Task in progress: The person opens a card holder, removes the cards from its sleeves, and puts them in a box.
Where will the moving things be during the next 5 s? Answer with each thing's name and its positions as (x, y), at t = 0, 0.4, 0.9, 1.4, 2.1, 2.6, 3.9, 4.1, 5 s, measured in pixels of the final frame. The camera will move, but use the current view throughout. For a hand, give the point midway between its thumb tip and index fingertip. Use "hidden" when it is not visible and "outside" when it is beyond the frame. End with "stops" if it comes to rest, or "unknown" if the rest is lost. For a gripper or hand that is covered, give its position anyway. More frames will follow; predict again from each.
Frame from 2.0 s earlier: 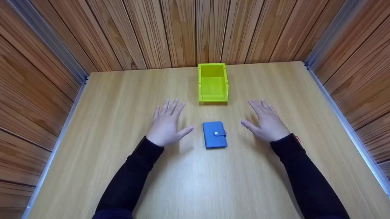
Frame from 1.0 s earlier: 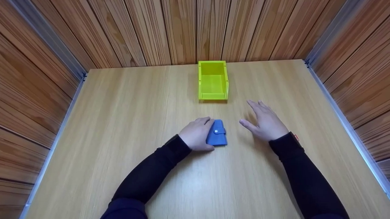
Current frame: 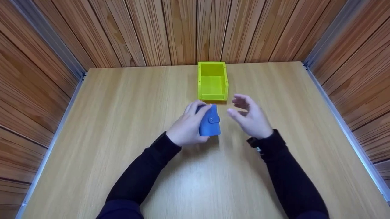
blue card holder with snap strap: (210, 121) (211, 122) (210, 125) (210, 125) (210, 124) (213, 128) stops
left hand: (214, 122) (215, 123) (214, 126) (214, 126) (212, 123) (212, 128) (199, 140) stops
right hand: (234, 104) (216, 117) (219, 125) (222, 125) (228, 119) (230, 124) (235, 119) (239, 113) (224, 126)

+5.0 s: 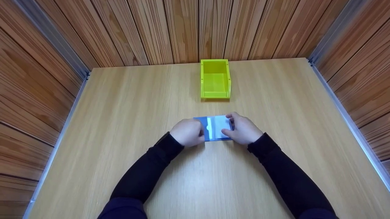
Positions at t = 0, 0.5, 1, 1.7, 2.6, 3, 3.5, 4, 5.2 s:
blue card with black stripe: hidden hidden hidden (204, 128) (204, 128) (205, 127) (205, 127) (212, 127) (229, 89)
left hand: (203, 138) (204, 138) (210, 127) (202, 127) (204, 134) stops
right hand: (227, 124) (231, 121) (225, 118) (216, 134) (223, 120) (216, 127) (215, 128) (222, 129) (237, 92)

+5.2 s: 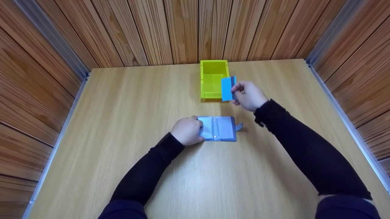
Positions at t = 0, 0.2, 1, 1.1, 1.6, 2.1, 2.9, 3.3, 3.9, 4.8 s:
blue card with black stripe: (229, 89) (225, 78) (212, 83) (210, 84) stops
left hand: (204, 134) (204, 134) (204, 134) (204, 134) (204, 134) (204, 134) (204, 134) (204, 134) (204, 135) (205, 126)
right hand: (236, 93) (232, 83) (218, 86) (218, 86) (218, 83) (243, 81) (232, 122) (226, 128) (226, 126) (216, 131)

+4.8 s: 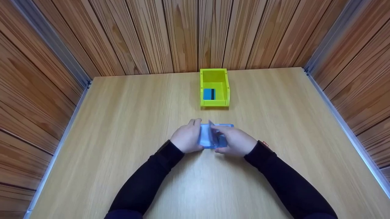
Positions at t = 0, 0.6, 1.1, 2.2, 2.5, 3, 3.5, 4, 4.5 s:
left hand: (205, 133) (205, 138) (204, 140) stops
right hand: (216, 139) (214, 151) (222, 125) (217, 133) stops

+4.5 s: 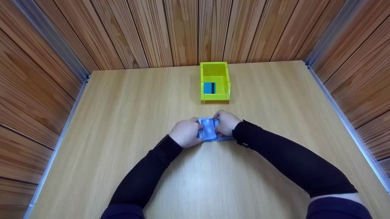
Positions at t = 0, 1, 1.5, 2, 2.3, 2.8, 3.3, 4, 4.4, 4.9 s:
dark blue patterned card: (208, 129) (225, 122) (224, 83) (216, 79) (216, 82) (212, 86) stops
right hand: (219, 124) (232, 118) (231, 86) (221, 82) (222, 84) (224, 83) (238, 101) (226, 123) (223, 130) (221, 133)

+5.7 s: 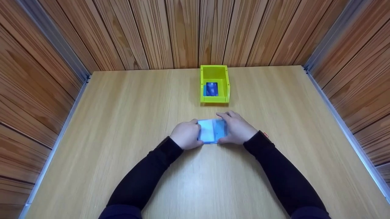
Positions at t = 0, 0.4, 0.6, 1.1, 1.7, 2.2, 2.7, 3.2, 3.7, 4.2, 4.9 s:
light blue printed card: (221, 130) (215, 129) (206, 131) (207, 131) (207, 131) (207, 132) (207, 131) (208, 131) (214, 129) (230, 109) (221, 81)
right hand: (220, 128) (216, 125) (211, 135) (210, 143) (222, 124) (219, 129) (217, 127) (216, 128) (223, 125) (238, 103) (230, 75)

